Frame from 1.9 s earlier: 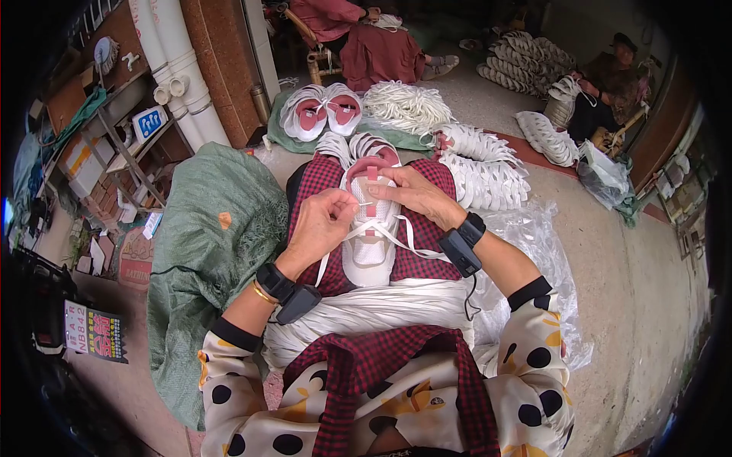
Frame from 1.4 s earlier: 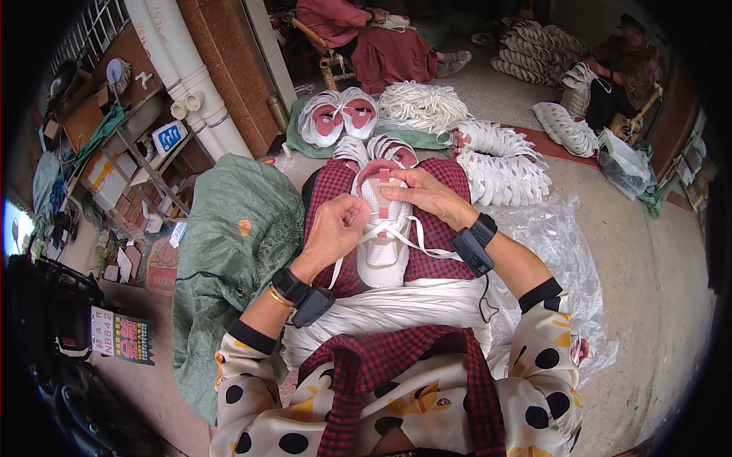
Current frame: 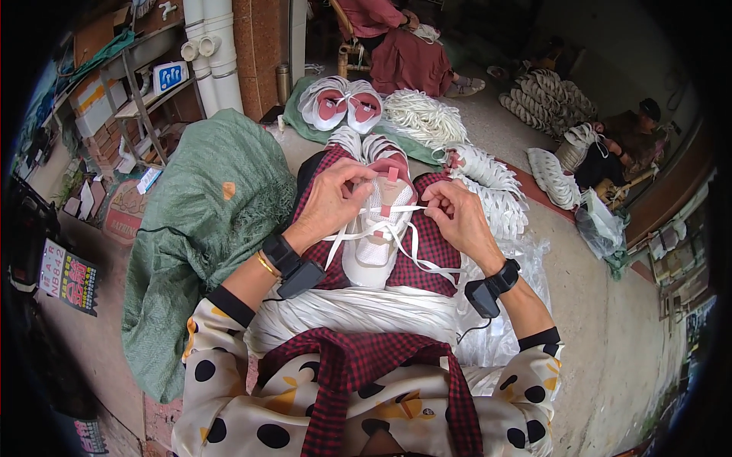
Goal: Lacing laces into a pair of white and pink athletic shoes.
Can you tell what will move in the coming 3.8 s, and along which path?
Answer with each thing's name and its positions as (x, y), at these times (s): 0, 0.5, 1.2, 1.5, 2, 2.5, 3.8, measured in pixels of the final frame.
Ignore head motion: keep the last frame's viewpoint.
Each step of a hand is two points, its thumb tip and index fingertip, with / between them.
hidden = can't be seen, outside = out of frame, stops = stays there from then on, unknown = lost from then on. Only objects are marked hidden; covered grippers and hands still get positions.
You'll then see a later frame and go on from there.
left hand: (368, 189)/(369, 173) (390, 187)/(387, 184) (380, 219)/(380, 215) (380, 219)/(388, 213) (382, 217)/(381, 214) (345, 177)/(345, 176) (395, 206)/(395, 204)
right hand: (430, 210)/(429, 199) (414, 214)/(426, 226) (403, 233)/(410, 234) (405, 230)/(408, 233) (406, 221)/(411, 225) (396, 231)/(405, 210) (440, 205)/(421, 209)

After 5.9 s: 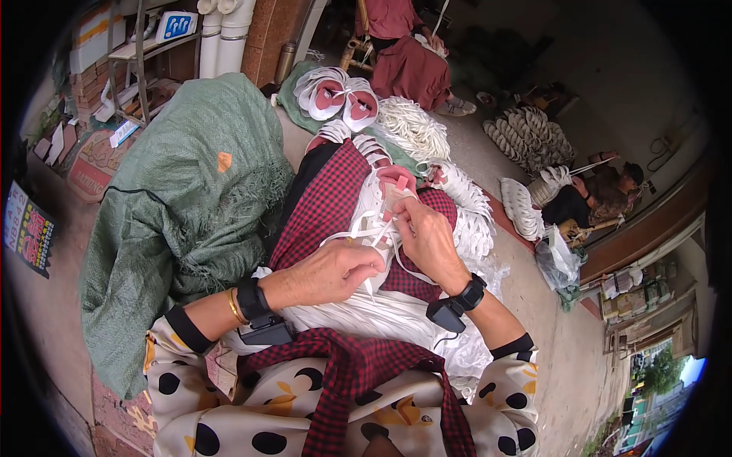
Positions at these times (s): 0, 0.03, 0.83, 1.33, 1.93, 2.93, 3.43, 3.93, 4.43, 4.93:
flat white shoelace: (373, 231) (373, 230) (373, 233) (368, 228) (375, 222) (354, 210) (378, 219) (376, 219) (369, 217) (380, 223)
left hand: (375, 275)/(379, 269) (375, 274)/(379, 268) (371, 212)/(370, 201) (365, 211)/(363, 205) (330, 187)/(335, 176) (200, 114)/(191, 117) (350, 190)/(352, 175) (351, 206)/(336, 210) (358, 219)/(363, 206) (370, 214)/(371, 195)
right hand: (405, 220)/(404, 216) (407, 218)/(405, 213) (394, 222)/(396, 217) (391, 217)/(392, 211) (421, 199)/(406, 199) (433, 179)/(417, 212) (447, 183)/(430, 215) (446, 185)/(430, 217) (573, 234)/(560, 251) (410, 232)/(417, 219)

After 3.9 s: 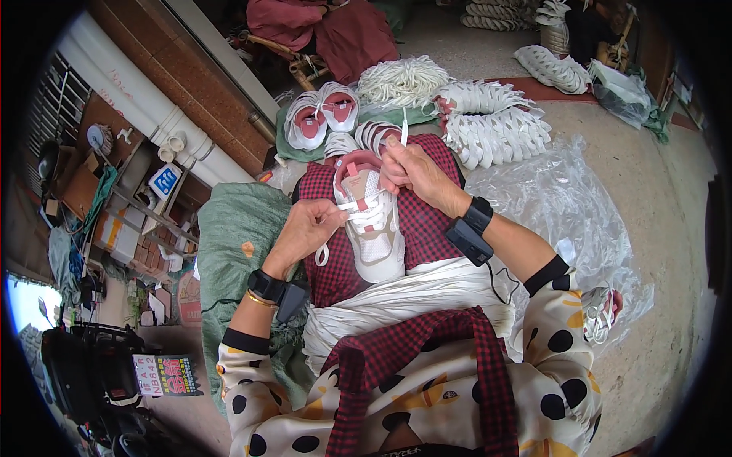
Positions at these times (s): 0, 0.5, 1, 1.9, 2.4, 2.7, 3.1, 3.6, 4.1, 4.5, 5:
white and pink athletic shoe: (369, 217) (373, 217) (379, 220) (384, 216) (381, 216) (380, 216) (378, 215) (365, 216) (321, 232) (375, 216) (375, 216)
flat white shoelace: (365, 210) (387, 200) (374, 210) (376, 207) (378, 207) (376, 204) (374, 205) (362, 205) (311, 226) (374, 211) (375, 209)
left hand: (344, 214)/(338, 224) (355, 220)/(353, 206) (363, 207)/(351, 194) (337, 209)/(336, 205) (352, 180)/(347, 172) (347, 193)/(341, 186) (317, 216)/(321, 200) (189, 248)/(187, 237) (146, 316)/(137, 287) (307, 210)/(306, 201) (333, 213)/(333, 206)
right hand: (393, 134)/(410, 170) (584, 56)/(588, 87) (402, 198)/(399, 182) (395, 183)/(408, 174) (384, 180)/(395, 173) (371, 177)/(393, 169) (420, 183)/(424, 175) (560, 110)/(549, 100) (605, 127)/(603, 116) (401, 183)/(401, 179) (400, 187)/(400, 184)

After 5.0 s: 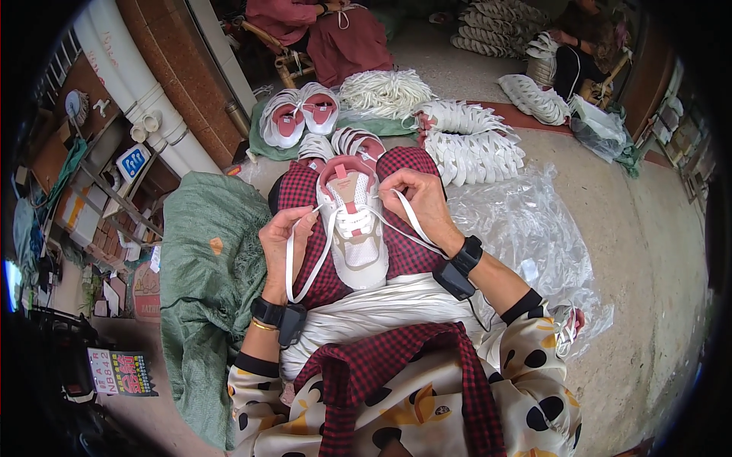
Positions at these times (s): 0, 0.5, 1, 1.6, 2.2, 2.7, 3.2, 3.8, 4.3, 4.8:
flat white shoelace: (355, 217) (355, 215) (349, 221) (346, 222) (361, 206) (359, 209) (361, 212) (358, 206) (354, 202) (354, 201)
left hand: (311, 217)/(310, 209) (323, 216)/(321, 210) (331, 212)/(324, 199) (333, 204)/(324, 198) (312, 222)/(314, 196) (358, 181)/(357, 175) (359, 199)/(362, 193) (292, 160)/(289, 156) (248, 208)/(248, 189) (301, 202)/(302, 189)
right hand: (382, 197)/(383, 195) (381, 203)/(374, 192) (348, 196)/(333, 188) (345, 197)/(341, 193) (470, 148)/(464, 145) (378, 173)/(393, 178) (375, 203)/(372, 182) (373, 184)/(381, 184) (389, 143)/(387, 138) (387, 211)/(381, 209)

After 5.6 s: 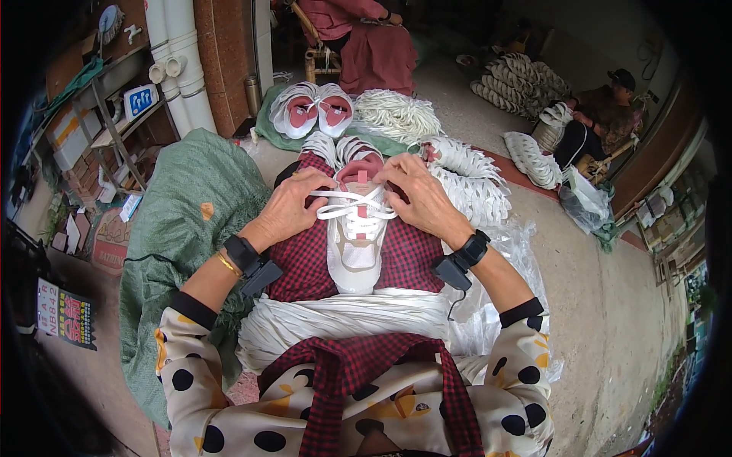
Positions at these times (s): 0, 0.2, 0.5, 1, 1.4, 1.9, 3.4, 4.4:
left hand: (322, 201)/(331, 185) (323, 196)/(329, 185) (320, 188)/(320, 184) (297, 186)/(297, 181) (205, 177)/(206, 167) (308, 171)/(310, 165) (330, 162)/(328, 162) (337, 190)/(340, 185)
right hand: (396, 193)/(386, 181) (380, 195)/(378, 188) (392, 194)/(393, 189) (420, 199)/(419, 189) (497, 191)/(489, 181) (419, 198)/(420, 193) (386, 195)/(385, 195) (361, 199)/(353, 186)

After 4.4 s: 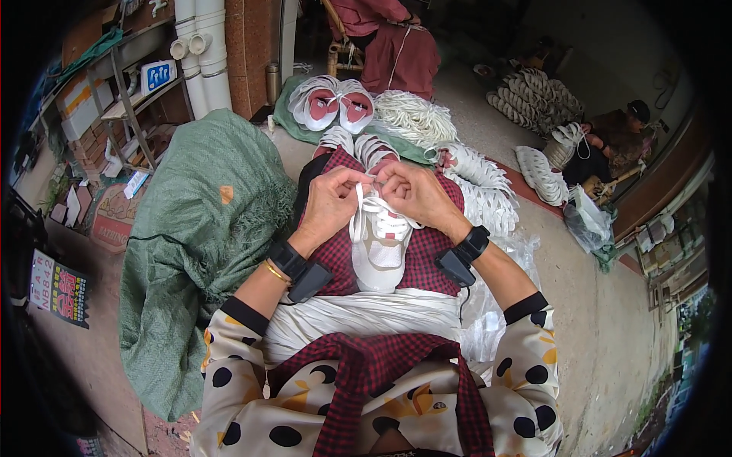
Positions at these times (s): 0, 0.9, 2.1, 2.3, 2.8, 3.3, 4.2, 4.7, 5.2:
white and pink athletic shoe: (380, 231) (380, 231) (381, 228) (381, 225) (377, 227) (381, 228) (453, 189) (377, 232) (396, 232)
flat white shoelace: (379, 211) (381, 209) (384, 201) (389, 202) (379, 207) (384, 209) (479, 162) (370, 242) (414, 258)
nested stack of laced white and pink shoes: hidden hidden hidden hidden hidden hidden (376, 237) (360, 255) (376, 228)
left hand: (366, 186)/(369, 181) (363, 193)/(365, 189) (338, 166)/(345, 168) (351, 181)/(355, 178) (330, 189)/(335, 181) (338, 193)/(343, 188) (341, 201)/(337, 206) (345, 182)/(354, 199) (331, 195)/(341, 201)
right hand: (388, 198)/(382, 184) (384, 196)/(378, 185) (406, 183)/(412, 181) (456, 196)/(465, 197) (388, 171)/(391, 175) (393, 171)/(397, 174) (465, 154)/(454, 156) (369, 234)/(378, 202) (405, 262)/(403, 227)

